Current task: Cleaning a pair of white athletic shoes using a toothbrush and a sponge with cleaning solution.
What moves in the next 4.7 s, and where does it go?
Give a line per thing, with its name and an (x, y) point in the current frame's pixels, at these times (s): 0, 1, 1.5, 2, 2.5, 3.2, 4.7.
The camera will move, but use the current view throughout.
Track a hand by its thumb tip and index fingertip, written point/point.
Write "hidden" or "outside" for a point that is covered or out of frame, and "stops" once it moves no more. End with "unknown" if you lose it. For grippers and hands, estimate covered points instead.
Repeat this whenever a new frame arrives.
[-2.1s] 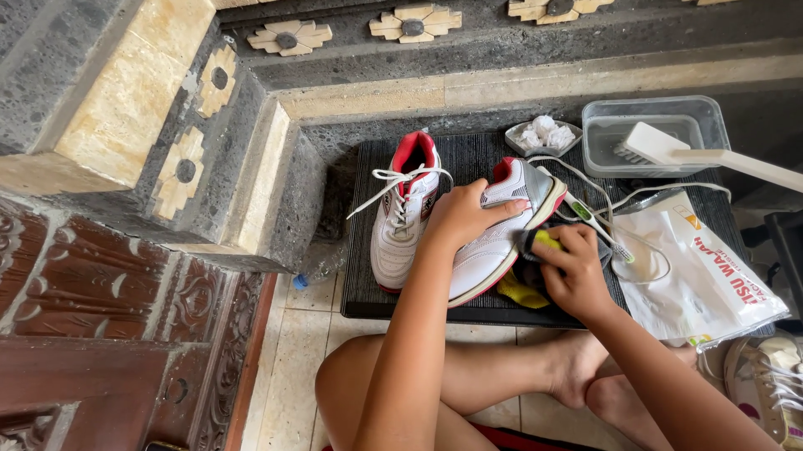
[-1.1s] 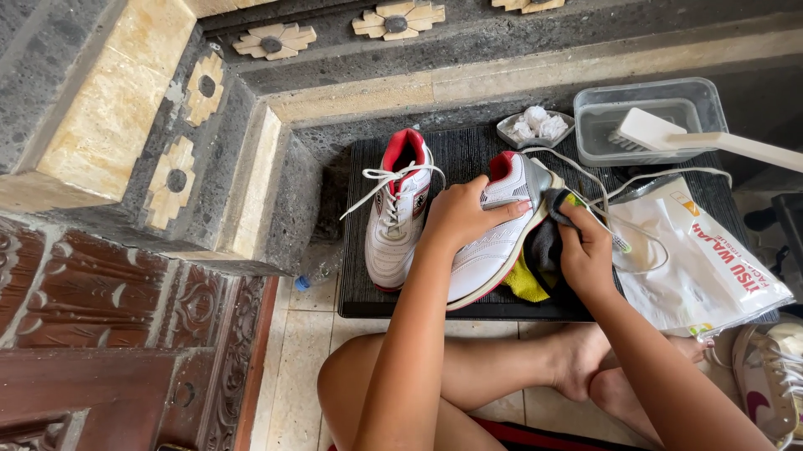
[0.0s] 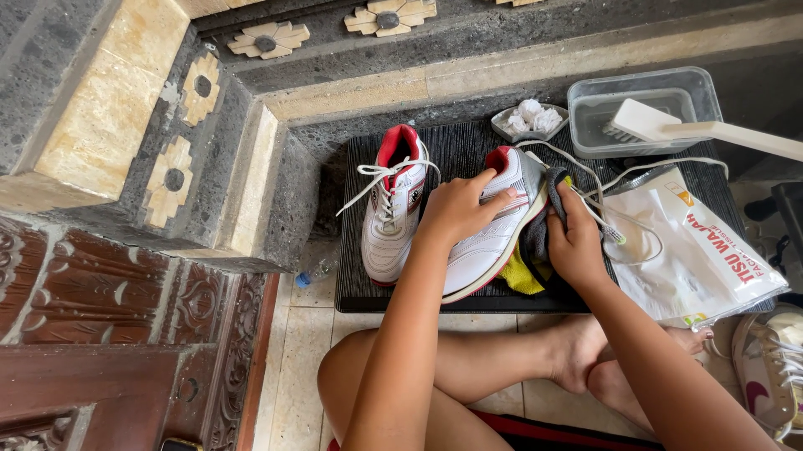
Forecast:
left hand: (515, 194)/(494, 174) (522, 223)/(481, 176) (520, 222)/(479, 180) (520, 225)/(481, 185) (519, 223)/(481, 188) (516, 222)/(480, 184) (502, 182)/(476, 199)
right hand: (556, 209)/(557, 180) (549, 211)/(551, 181) (551, 213)/(544, 191) (552, 213)/(552, 183) (551, 215)/(538, 195) (552, 219)/(540, 205) (545, 229)/(535, 206)

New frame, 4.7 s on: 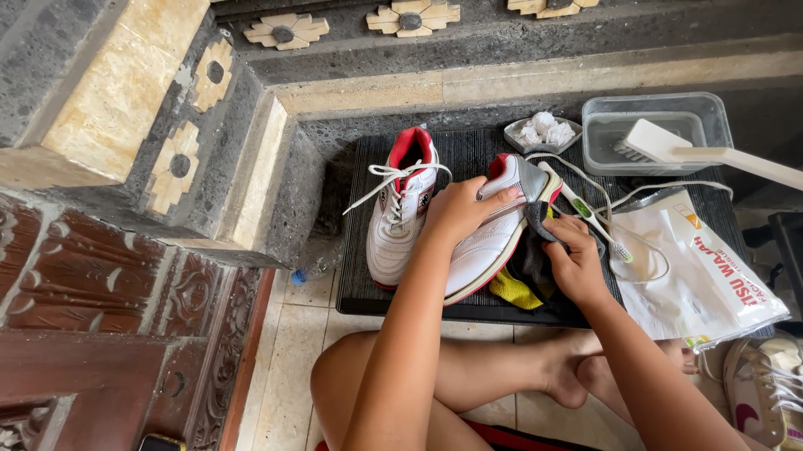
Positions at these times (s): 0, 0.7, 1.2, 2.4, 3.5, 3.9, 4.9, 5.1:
white and red athletic shoe without laces: (496, 231) (496, 229) (494, 225) (505, 202) (511, 198) (511, 200) (505, 197) (504, 198)
grey and yellow cleaning cloth: (532, 261) (533, 253) (537, 249) (528, 251) (524, 261) (531, 252) (531, 251) (538, 240)
left hand: (517, 190)/(487, 206) (518, 186)/(481, 190) (496, 325)/(468, 226) (501, 258)/(475, 225) (497, 268)/(481, 216) (498, 270)/(483, 217) (496, 262)/(461, 209) (496, 263)/(461, 209)
right hand: (551, 240)/(542, 217) (507, 273)/(534, 218) (516, 258)/(538, 217) (532, 248)/(534, 214) (529, 248)/(516, 234) (540, 242)/(522, 222) (549, 242)/(530, 222) (557, 218)/(546, 193)

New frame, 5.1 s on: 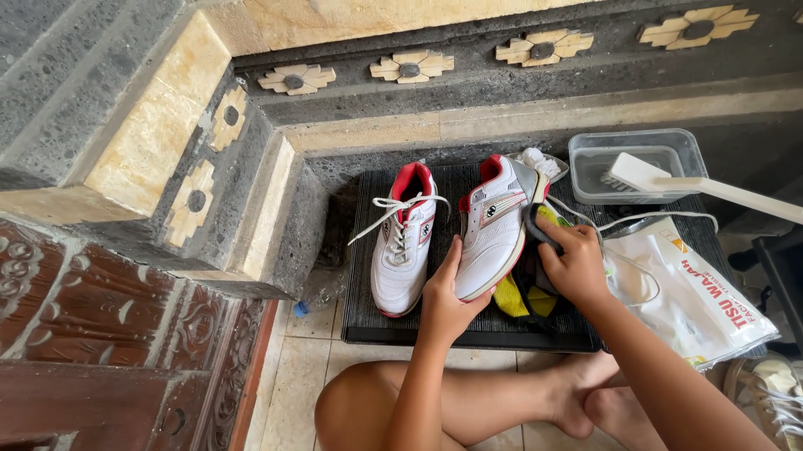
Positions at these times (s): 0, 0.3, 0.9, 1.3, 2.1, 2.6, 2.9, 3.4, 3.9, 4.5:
grey and yellow cleaning cloth: (532, 266) (535, 263) (531, 263) (514, 279) (524, 274) (538, 265) (527, 279) (534, 262) (534, 267) (520, 277)
left hand: (492, 288)/(457, 237) (492, 289)/(459, 237) (492, 289)/(460, 239) (490, 287)/(460, 238) (501, 294)/(481, 244) (498, 292)/(477, 247) stops
right hand: (548, 244)/(537, 221) (551, 239)/(539, 215) (539, 246)/(536, 216) (514, 272)/(500, 259) (536, 254)/(515, 237) (554, 251)/(540, 221) (540, 269)/(519, 250) (547, 240)/(530, 204) (543, 259)/(523, 220) (531, 274)/(506, 248)

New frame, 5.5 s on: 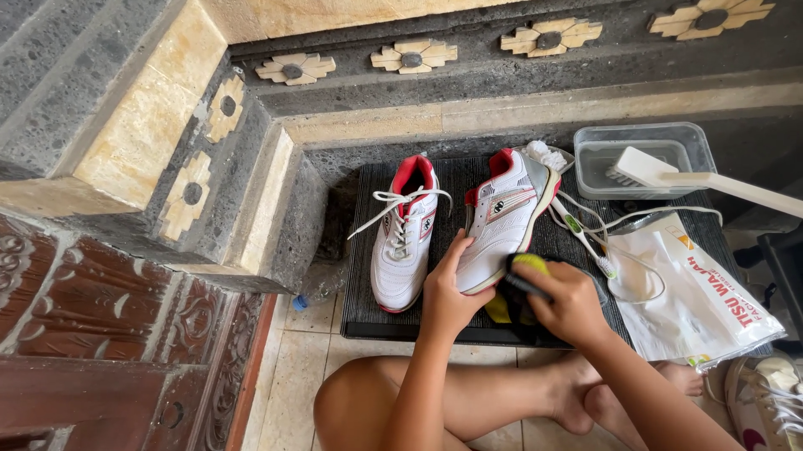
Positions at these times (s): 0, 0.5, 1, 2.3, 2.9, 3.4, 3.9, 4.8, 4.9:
grey and yellow cleaning cloth: (523, 287) (529, 283) (523, 292) (527, 277) (520, 289) (518, 288) (516, 291) (534, 266) (536, 265)
right hand: (531, 289)/(512, 269) (550, 274)/(535, 250) (530, 292)/(508, 278) (543, 272)/(530, 244) (487, 311)/(475, 302) (531, 284)/(517, 270) (498, 304)/(485, 297) (553, 249)/(543, 227) (556, 241)/(547, 218)

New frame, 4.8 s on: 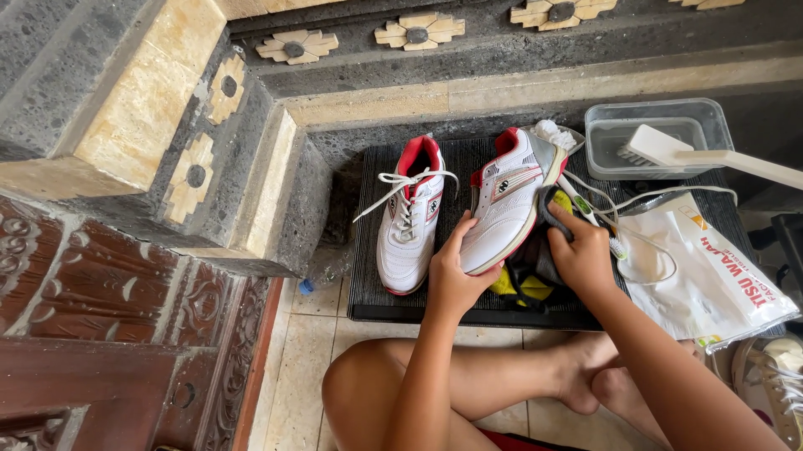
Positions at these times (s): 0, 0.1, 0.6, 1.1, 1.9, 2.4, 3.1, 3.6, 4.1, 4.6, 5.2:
grey and yellow cleaning cloth: (541, 249) (543, 248) (533, 252) (520, 274) (541, 257) (534, 259) (520, 264) (518, 265) (545, 237) (529, 248) (535, 247)
right hand: (561, 232)/(550, 210) (564, 224)/(555, 200) (550, 237)/(540, 213) (496, 290)/(482, 279) (561, 223)/(544, 221) (550, 240)/(538, 217) (539, 253)/(525, 232) (534, 255)/(520, 236) (541, 195)/(549, 157) (545, 231)/(536, 200) (554, 227)/(548, 198)

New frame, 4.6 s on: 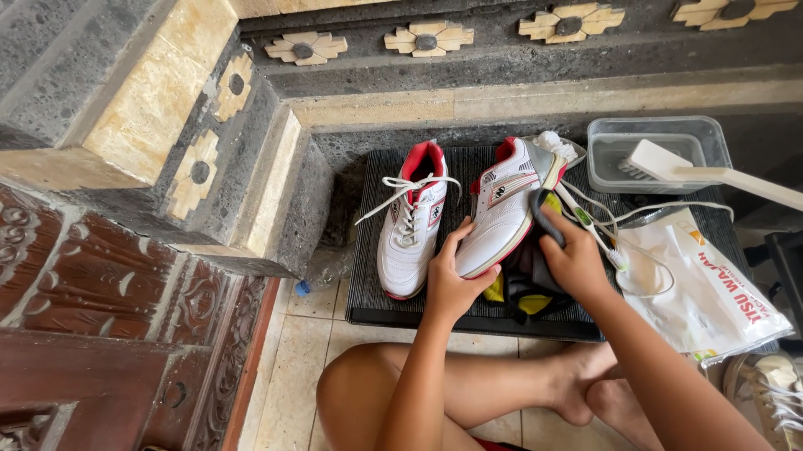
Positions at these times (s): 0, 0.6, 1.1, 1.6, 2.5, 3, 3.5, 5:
grey and yellow cleaning cloth: (532, 258) (538, 257) (550, 244) (548, 247) (524, 268) (526, 279) (513, 271) (525, 274)
right hand: (548, 242)/(540, 211) (556, 238)/(552, 209) (559, 209)/(569, 171) (562, 215)/(573, 180) (534, 268)/(514, 252) (505, 288)/(485, 277) (523, 269)/(506, 249) (540, 266)/(527, 249)

